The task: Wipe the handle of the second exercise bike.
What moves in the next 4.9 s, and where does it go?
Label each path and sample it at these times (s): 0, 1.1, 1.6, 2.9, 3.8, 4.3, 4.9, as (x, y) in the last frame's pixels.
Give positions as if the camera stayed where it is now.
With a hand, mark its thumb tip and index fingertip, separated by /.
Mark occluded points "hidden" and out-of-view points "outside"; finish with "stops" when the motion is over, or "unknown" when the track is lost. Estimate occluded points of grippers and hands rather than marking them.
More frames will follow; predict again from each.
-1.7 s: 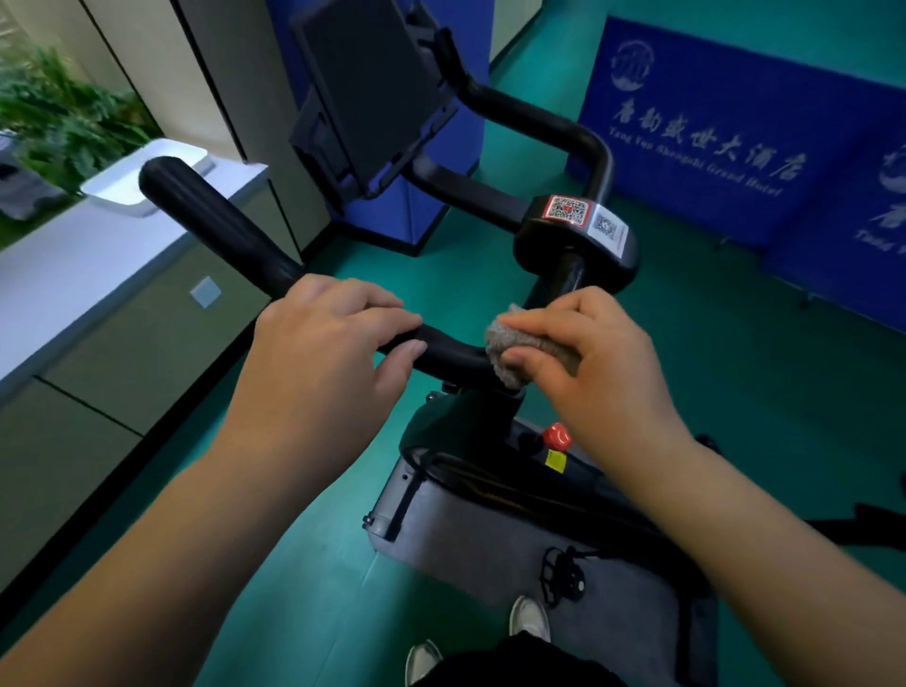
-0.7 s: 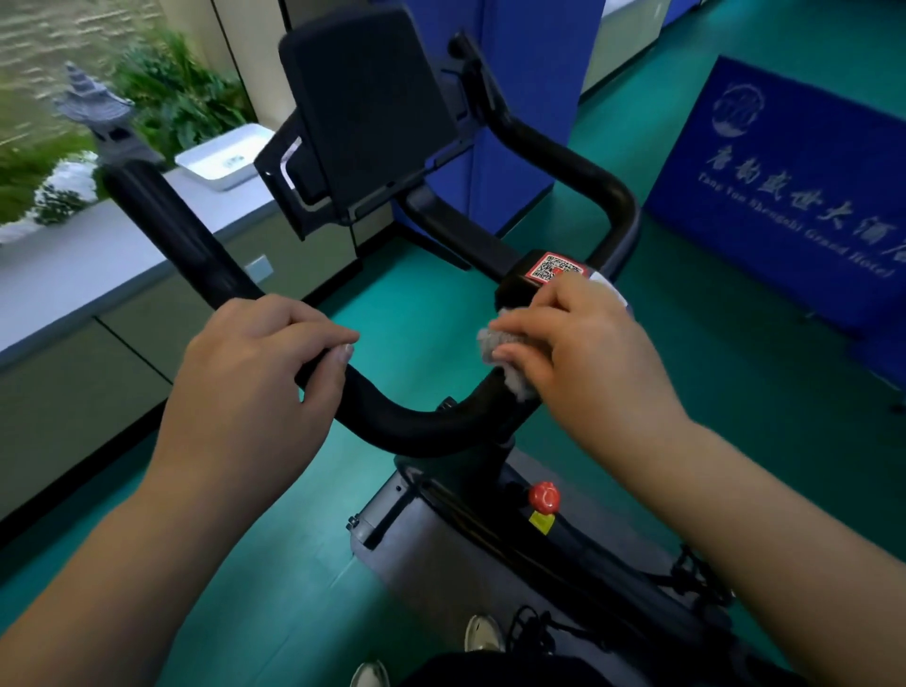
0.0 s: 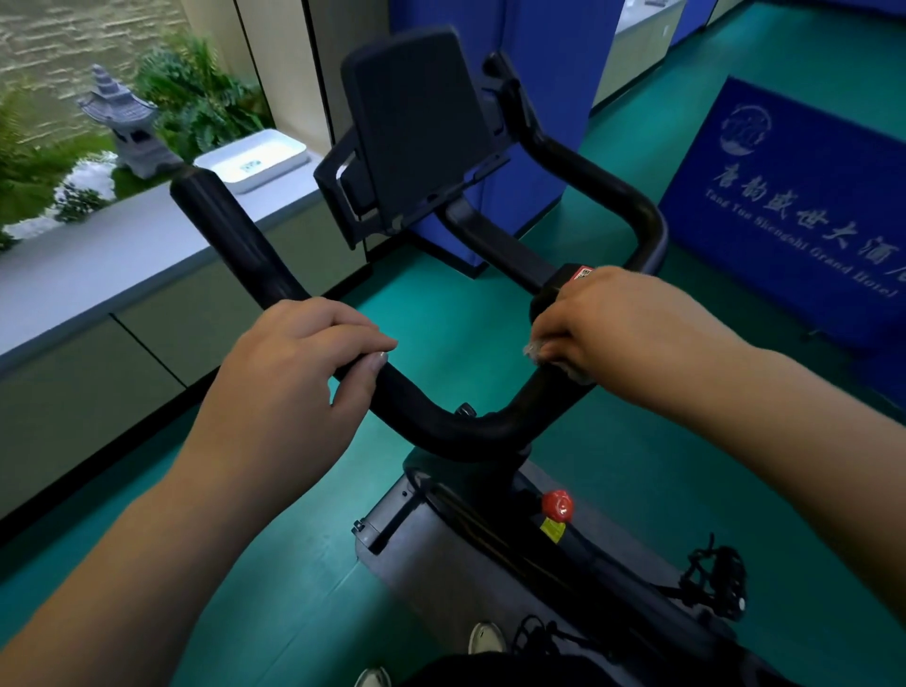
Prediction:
small gray cleaning cloth: (561, 367) (318, 321) (257, 262) (530, 395) (568, 428) (537, 495) (320, 457)
left hand: (375, 353)/(389, 346) (196, 257)/(210, 213) (162, 235)/(151, 160) (365, 363)/(383, 345) (389, 382)/(406, 370) (384, 386)/(402, 369) (302, 429)/(332, 397)
right hand: (527, 344)/(525, 347) (296, 278)/(300, 290) (230, 186)/(257, 205) (539, 391)/(528, 351) (599, 368)/(568, 395) (550, 443)/(544, 422) (342, 428)/(343, 418)

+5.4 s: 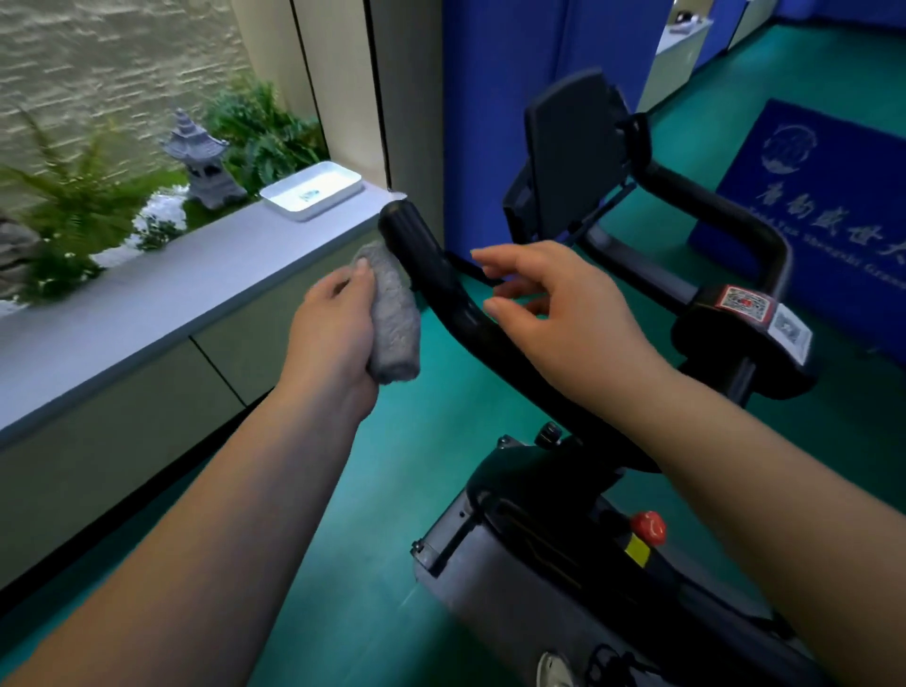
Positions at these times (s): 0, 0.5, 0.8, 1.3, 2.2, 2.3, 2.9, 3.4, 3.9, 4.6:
small gray cleaning cloth: (392, 314) (386, 283) (411, 315) (410, 316) (400, 320) (410, 322) (437, 349) (471, 378) (565, 444) (576, 450)
left hand: (364, 258)/(377, 266) (374, 233)/(366, 226) (386, 276)/(383, 258) (388, 274)/(389, 262) (393, 264)/(383, 273) (395, 269)/(388, 283) (421, 307)/(436, 303) (444, 342)/(454, 339) (531, 411)/(554, 402) (530, 420)/(557, 414)
right hand: (485, 301)/(472, 253) (472, 311)/(446, 254) (474, 318)/(448, 256) (473, 317)/(447, 255) (472, 318)/(446, 257) (473, 318)/(447, 257) (470, 318)/(447, 255) (492, 330)/(464, 291) (560, 378)/(529, 355) (627, 415)/(594, 395)

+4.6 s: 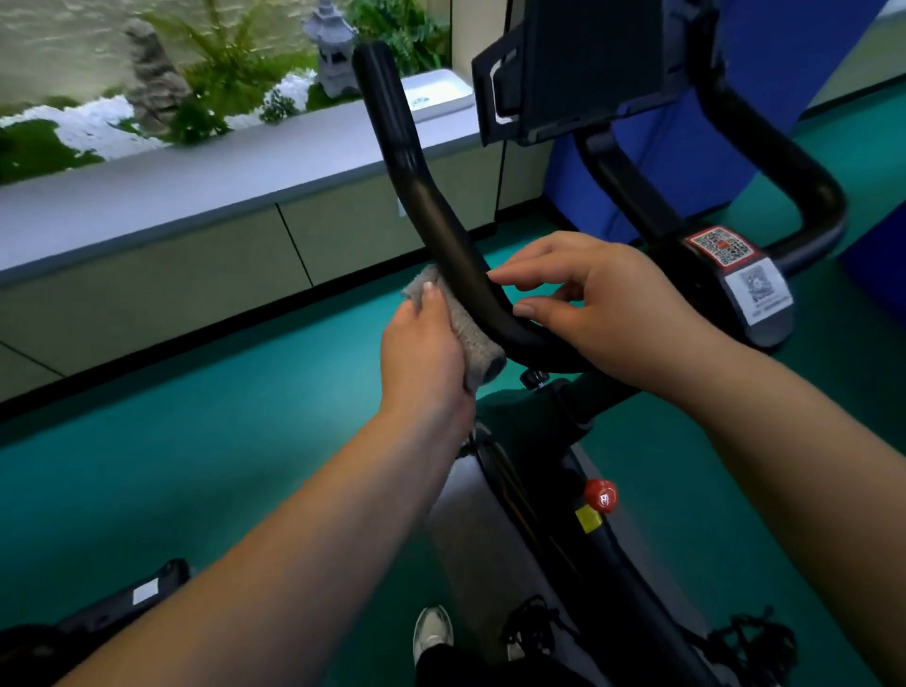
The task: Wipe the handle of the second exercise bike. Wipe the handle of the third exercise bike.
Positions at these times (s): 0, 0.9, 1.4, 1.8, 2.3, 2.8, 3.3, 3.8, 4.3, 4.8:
small gray cleaning cloth: (466, 329) (634, 413) (659, 406) (525, 414) (321, 543) outside hidden hidden hidden outside
left hand: (432, 286)/(457, 287) (613, 378)/(623, 358) (638, 371)/(643, 344) (508, 387)/(502, 353) (309, 518)/(283, 469) outside unknown
right hand: (516, 303)/(487, 272) (671, 340)/(638, 301) (702, 322)/(658, 296) (685, 307)/(649, 293) (489, 424)/(449, 427) outside outside outside outside outside

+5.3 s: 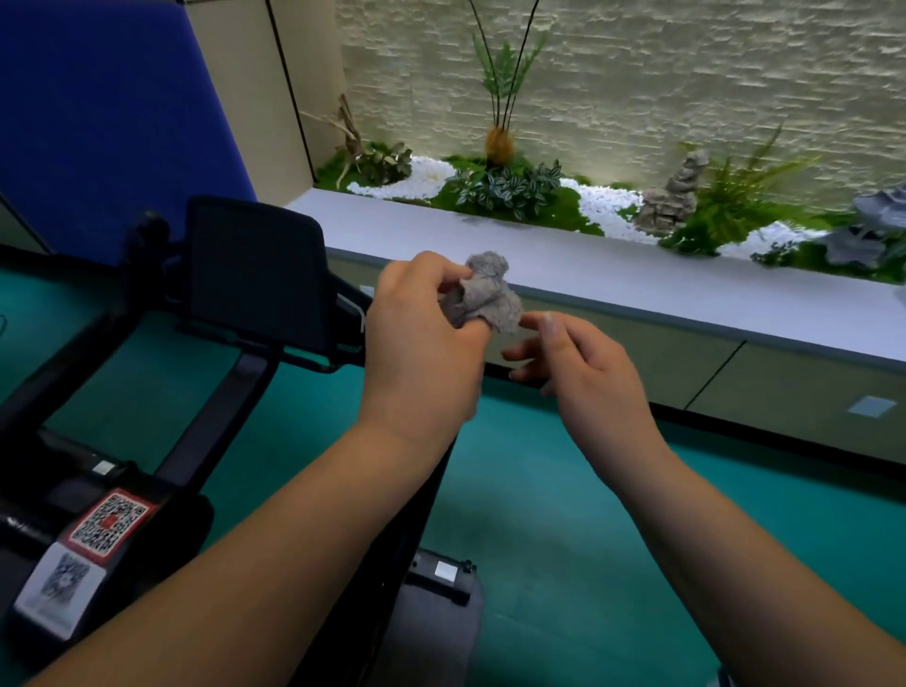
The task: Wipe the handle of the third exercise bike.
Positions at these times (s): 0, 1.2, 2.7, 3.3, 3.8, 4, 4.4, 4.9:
small gray cleaning cloth: (483, 295) (472, 277) (420, 445) (361, 593) (313, 618) (336, 607) (239, 630) (184, 631)
left hand: (469, 316)/(471, 276) (378, 323)/(383, 289) (248, 434)/(290, 403) (143, 512)/(187, 482) (63, 543)/(100, 498) (62, 566)/(99, 515) (82, 592)/(108, 524) (84, 591)/(103, 525)
right hand: (544, 315)/(510, 314) (484, 271)/(464, 234) (425, 448)/(407, 405) (362, 596)/(339, 544) (323, 625)/(305, 565) (345, 620)/(327, 553) (254, 650)/(247, 576) (212, 629)/(193, 576)

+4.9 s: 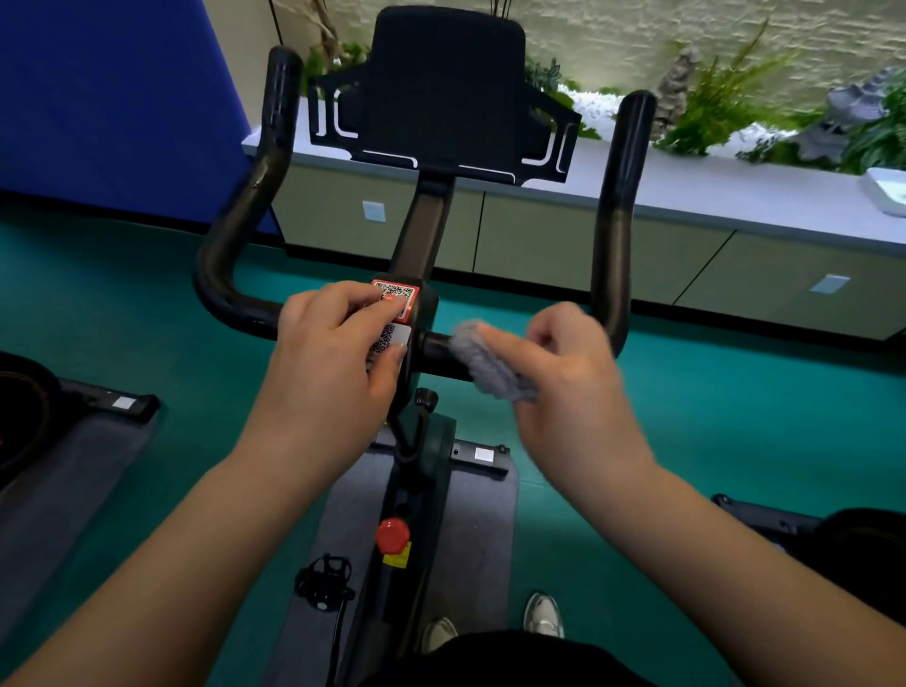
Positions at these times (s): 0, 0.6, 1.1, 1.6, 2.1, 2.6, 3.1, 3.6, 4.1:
small gray cleaning cloth: (488, 363) (467, 334) (476, 338) (499, 340) (468, 341) (467, 338) (467, 335) (513, 324) (559, 313)
left hand: (389, 349)/(389, 300) (387, 347)/(389, 297) (388, 348)/(389, 297) (389, 348)/(391, 301) (390, 346)/(391, 303) (390, 341)/(393, 300) (398, 337)/(398, 299) (404, 326)/(411, 291) (419, 301)/(415, 280)
right hand: (513, 357)/(489, 322) (471, 317)/(479, 325) (487, 333)/(479, 318) (512, 350)/(505, 332) (492, 361)/(477, 340) (435, 313)/(443, 307) (460, 320)/(474, 335) (508, 335)/(500, 347) (559, 319)/(548, 313)

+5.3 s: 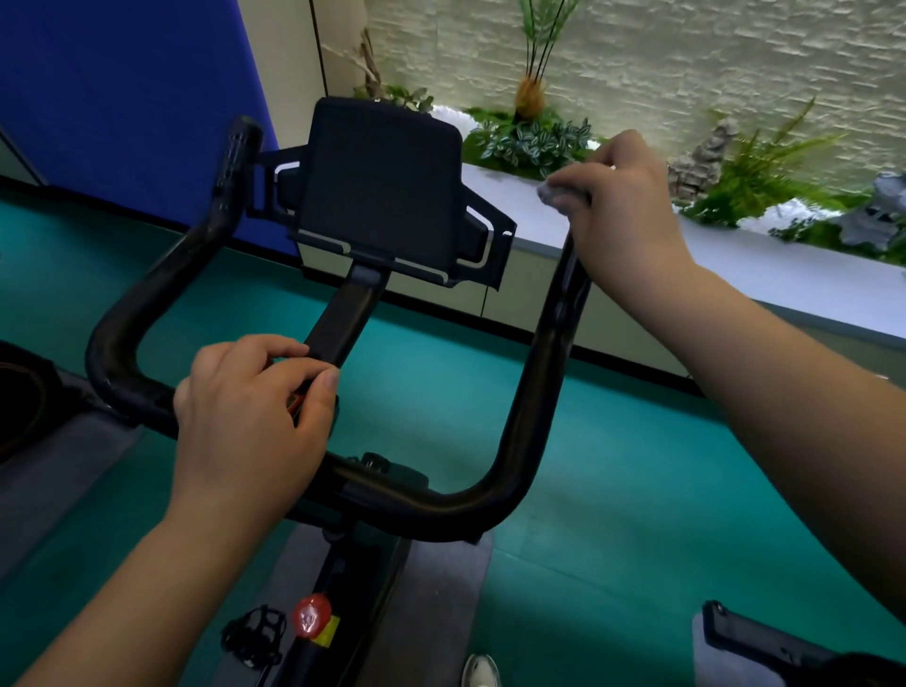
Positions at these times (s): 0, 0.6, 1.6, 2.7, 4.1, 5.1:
small gray cleaning cloth: (552, 194) (605, 270) (574, 342) (553, 413) (399, 615) (485, 590)
left hand: (323, 378)/(326, 377) (336, 377)/(333, 373) (520, 308)/(526, 242) (468, 336)/(482, 283) (293, 455)/(302, 389) (280, 477)/(289, 390)
right hand: (554, 184)/(554, 178) (602, 249)/(625, 210) (581, 290)/(569, 307) (570, 344)/(534, 367) (397, 544)/(391, 539) (459, 555)/(488, 508)

